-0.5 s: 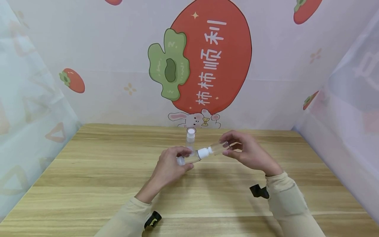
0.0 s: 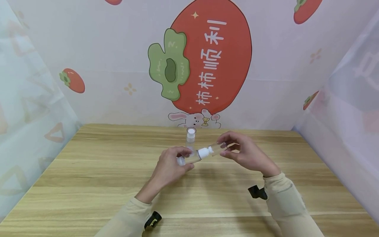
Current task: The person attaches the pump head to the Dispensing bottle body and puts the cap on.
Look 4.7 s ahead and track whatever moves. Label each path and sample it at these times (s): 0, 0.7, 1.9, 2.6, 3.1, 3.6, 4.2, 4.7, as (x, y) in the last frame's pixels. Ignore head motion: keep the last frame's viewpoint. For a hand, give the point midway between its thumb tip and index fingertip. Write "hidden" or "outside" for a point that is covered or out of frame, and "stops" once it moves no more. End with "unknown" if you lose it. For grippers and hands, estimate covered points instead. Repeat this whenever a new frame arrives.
clear bottle with white pump: (195, 156) (195, 155) (196, 155) (196, 155) (195, 155) (195, 155) (187, 152) (171, 146)
clear plastic cap: (218, 148) (216, 148) (208, 151) (207, 151) (207, 151) (206, 151) (195, 145) (174, 138)
left hand: (189, 160) (190, 160) (191, 159) (191, 159) (191, 159) (191, 160) (184, 156) (169, 150)
right hand: (217, 149) (215, 150) (207, 152) (205, 152) (205, 153) (205, 152) (209, 149) (213, 152)

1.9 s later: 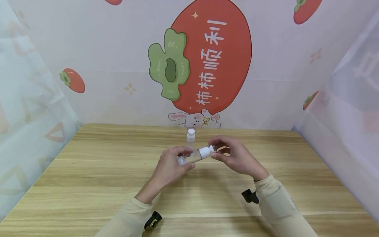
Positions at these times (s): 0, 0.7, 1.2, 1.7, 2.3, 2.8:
clear bottle with white pump: (196, 155) (196, 155) (195, 155) (195, 155) (187, 152) (171, 146)
clear plastic cap: (208, 151) (207, 151) (207, 151) (206, 151) (195, 145) (174, 138)
left hand: (191, 159) (191, 159) (191, 159) (191, 160) (184, 156) (169, 150)

